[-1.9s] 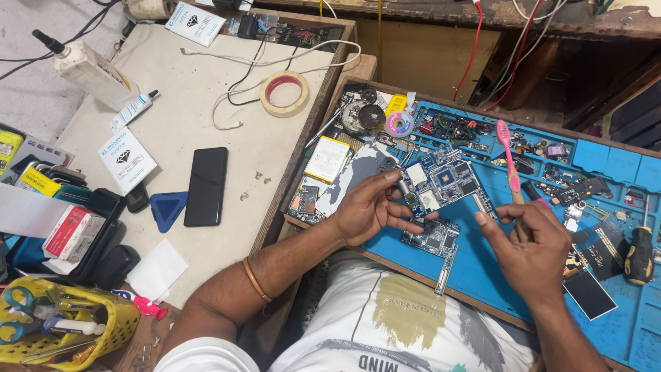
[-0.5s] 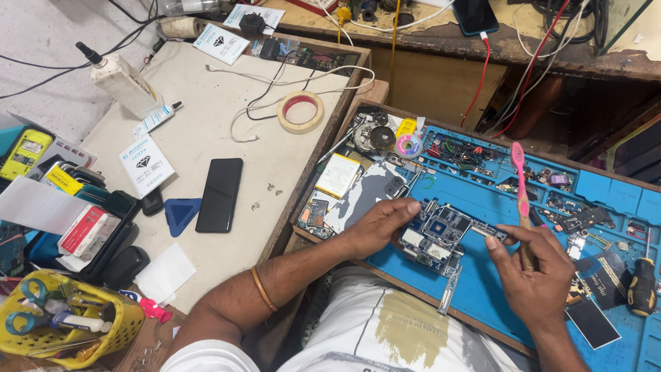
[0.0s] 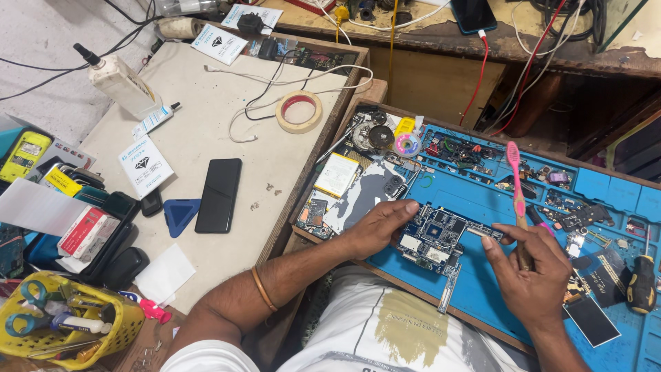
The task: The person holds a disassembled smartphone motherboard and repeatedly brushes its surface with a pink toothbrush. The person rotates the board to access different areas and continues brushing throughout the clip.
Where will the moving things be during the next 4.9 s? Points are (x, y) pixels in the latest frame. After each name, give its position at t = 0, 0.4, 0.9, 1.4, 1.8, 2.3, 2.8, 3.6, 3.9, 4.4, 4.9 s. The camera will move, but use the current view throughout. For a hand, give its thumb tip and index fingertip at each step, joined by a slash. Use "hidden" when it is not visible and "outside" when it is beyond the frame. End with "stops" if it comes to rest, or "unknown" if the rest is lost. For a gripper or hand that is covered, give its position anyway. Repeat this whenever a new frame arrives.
pink toothbrush: (519, 203) (519, 203) (519, 203) (518, 202) (523, 201) (520, 202) (511, 202) (482, 209) (497, 206) stops
blue phone motherboard with two silver shields: (436, 237) (437, 236) (438, 237) (438, 239) (438, 234) (436, 234) (425, 201) (455, 208) (465, 214) stops
left hand: (414, 207)/(426, 223) (415, 208)/(427, 222) (420, 215)/(425, 221) (420, 217)/(423, 224) (413, 207)/(430, 207) (418, 212)/(427, 214) (399, 188)/(404, 191) (414, 208)/(414, 205) (423, 221)/(420, 218) (424, 220)/(424, 217) (423, 216)/(424, 213)
right hand: (486, 242)/(500, 225) (487, 242)/(499, 226) (487, 241)/(500, 224) (486, 241)/(499, 224) (491, 238)/(504, 223) (487, 240)/(500, 223) (481, 243)/(493, 224) (463, 249)/(471, 245) (477, 243)/(487, 249) stops

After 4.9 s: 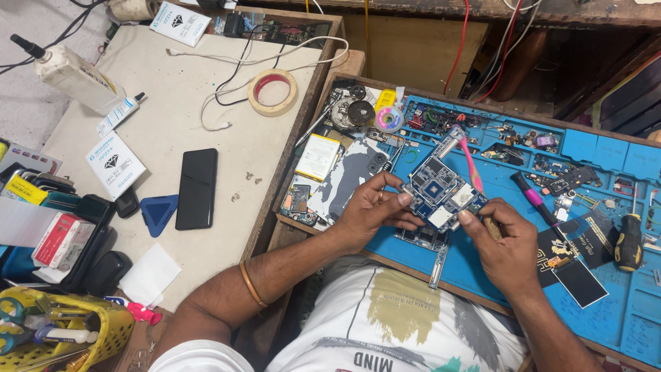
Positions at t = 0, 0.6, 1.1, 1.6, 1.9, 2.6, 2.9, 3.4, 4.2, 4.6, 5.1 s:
pink toothbrush: (476, 181) (463, 192) (447, 200) (524, 176) (544, 165) (447, 167) (463, 167) (443, 190) (451, 178) (423, 174) (423, 158)
blue phone motherboard with two silver shields: (441, 192) (423, 191) (392, 148) (398, 152) (425, 176) (413, 167) stops
blue phone motherboard with black chips: (427, 239) (427, 239) (427, 239) (479, 211) (488, 200) (402, 213) (374, 181) (367, 167) (392, 194) (409, 204) (421, 188)
left hand: (404, 195)/(405, 191) (389, 173)/(397, 172) (360, 146)/(367, 141) (368, 153)/(373, 146) (398, 188)/(402, 153) (380, 185)/(432, 197) (345, 153)/(412, 164) (334, 146)/(399, 153) (371, 169)/(418, 180) (387, 175)/(421, 196) (384, 174)/(411, 182)
right hand: (463, 216)/(469, 226) (458, 222)/(455, 221) (422, 260)/(448, 215) (471, 236)/(513, 201) (481, 228)/(525, 191) (415, 238)/(435, 189) (441, 217)/(449, 187) (453, 220)/(458, 191) (462, 209)/(464, 183) (450, 215)/(437, 208) (456, 209)/(446, 214)

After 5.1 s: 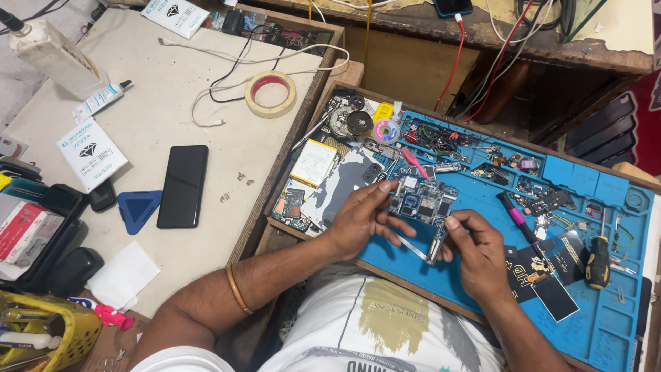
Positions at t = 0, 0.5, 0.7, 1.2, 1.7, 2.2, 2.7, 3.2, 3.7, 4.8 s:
pink toothbrush: (421, 172) (427, 174) (429, 175) (431, 175) (426, 167) (456, 195) (500, 183) (477, 186) (454, 178) (421, 170)
blue phone motherboard with black chips: (423, 200) (427, 202) (428, 202) (428, 202) (425, 196) (422, 188) (439, 217) (438, 219) (431, 200) (428, 200)
left hand: (385, 185)/(408, 194) (395, 193)/(405, 198) (394, 195)/(404, 192) (393, 195)/(405, 189) (391, 190)/(398, 187) (389, 190)/(394, 186) (402, 213)/(407, 212) (404, 212)/(409, 212) (395, 196)/(401, 195) (393, 194)/(398, 191)
right hand: (450, 223)/(439, 228) (453, 222)/(444, 226) (454, 222)/(446, 226) (455, 222)/(445, 225) (454, 222)/(443, 220) (448, 227)/(452, 216) (472, 222)/(484, 209) (465, 225)/(470, 216) (458, 223)/(456, 215) (447, 231)/(442, 231)

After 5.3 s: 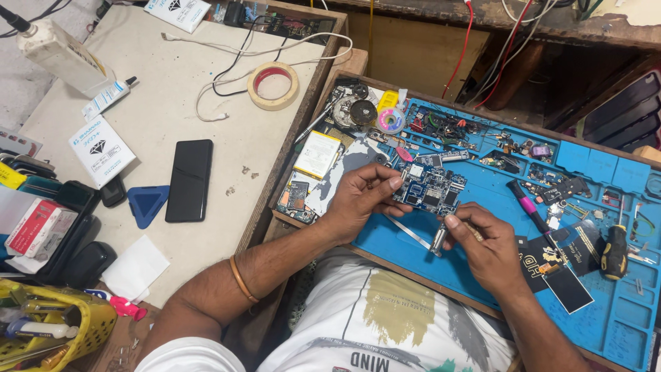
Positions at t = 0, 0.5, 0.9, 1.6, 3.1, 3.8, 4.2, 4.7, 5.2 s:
pink toothbrush: (408, 157) (406, 159) (410, 159) (421, 171) (419, 166) (399, 167) (409, 161) (414, 159) (422, 163)

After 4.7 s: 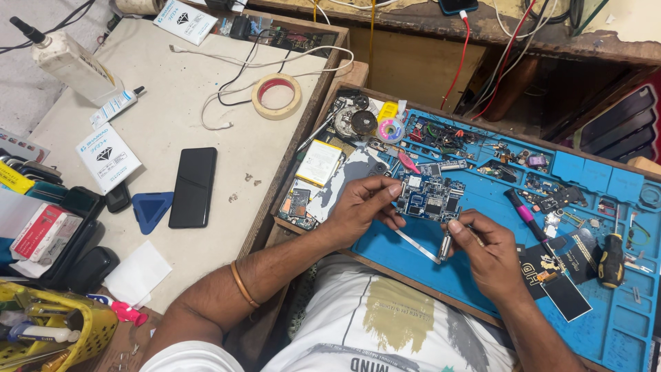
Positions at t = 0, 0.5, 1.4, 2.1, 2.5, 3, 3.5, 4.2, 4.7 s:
pink toothbrush: (413, 168) (421, 172) (445, 187) (419, 161) (415, 170) (428, 180) (442, 191) (468, 182) (463, 189)
blue phone motherboard with black chips: (430, 198) (428, 201) (432, 211) (424, 189) (423, 198) (402, 199) (399, 191) (426, 179) (424, 179)
left hand: (393, 190)/(407, 190) (397, 195)/(408, 197) (399, 200)/(409, 202) (391, 189)/(394, 194) (400, 213)/(407, 194) (406, 213)/(418, 170) (393, 191)/(406, 159) (384, 188)/(408, 171) (389, 184)/(404, 184)
right hand: (455, 226)/(444, 230) (456, 225)/(445, 226) (461, 222)/(449, 222) (445, 231)/(447, 226) (448, 231)/(438, 224) (441, 236)/(433, 243) (439, 233)/(442, 220) (466, 220)/(467, 217) (458, 222)/(461, 220)

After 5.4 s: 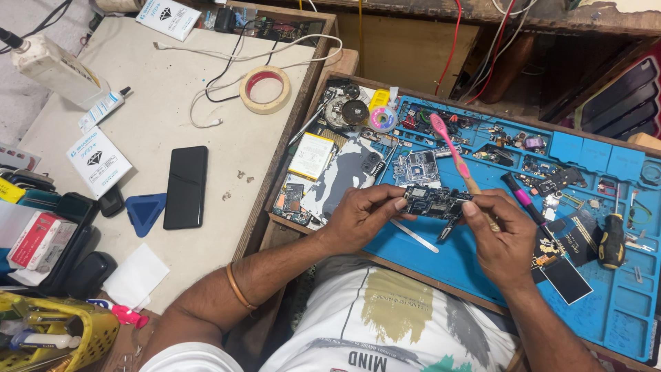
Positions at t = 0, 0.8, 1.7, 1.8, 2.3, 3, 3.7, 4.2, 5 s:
pink toothbrush: (463, 168) (407, 158) (426, 167) (433, 169) (437, 181) (445, 179) stops
blue phone motherboard with black chips: (436, 204) (425, 194) (426, 197) (428, 194) (426, 210) (431, 209) (431, 210) (429, 209) (432, 205)
left hand: (400, 203)/(411, 199) (389, 182)/(401, 173) (390, 188)/(398, 180) (390, 186)/(397, 180) (392, 192)/(399, 186) (395, 202)/(396, 195) (396, 204)/(395, 198) (393, 201)/(393, 195) (395, 202)/(399, 186)
right hand: (467, 208)/(463, 203) (448, 217)/(441, 218) (452, 213)/(444, 214) (455, 212)/(446, 213) (456, 213)/(449, 216) (462, 209)/(453, 213) stops

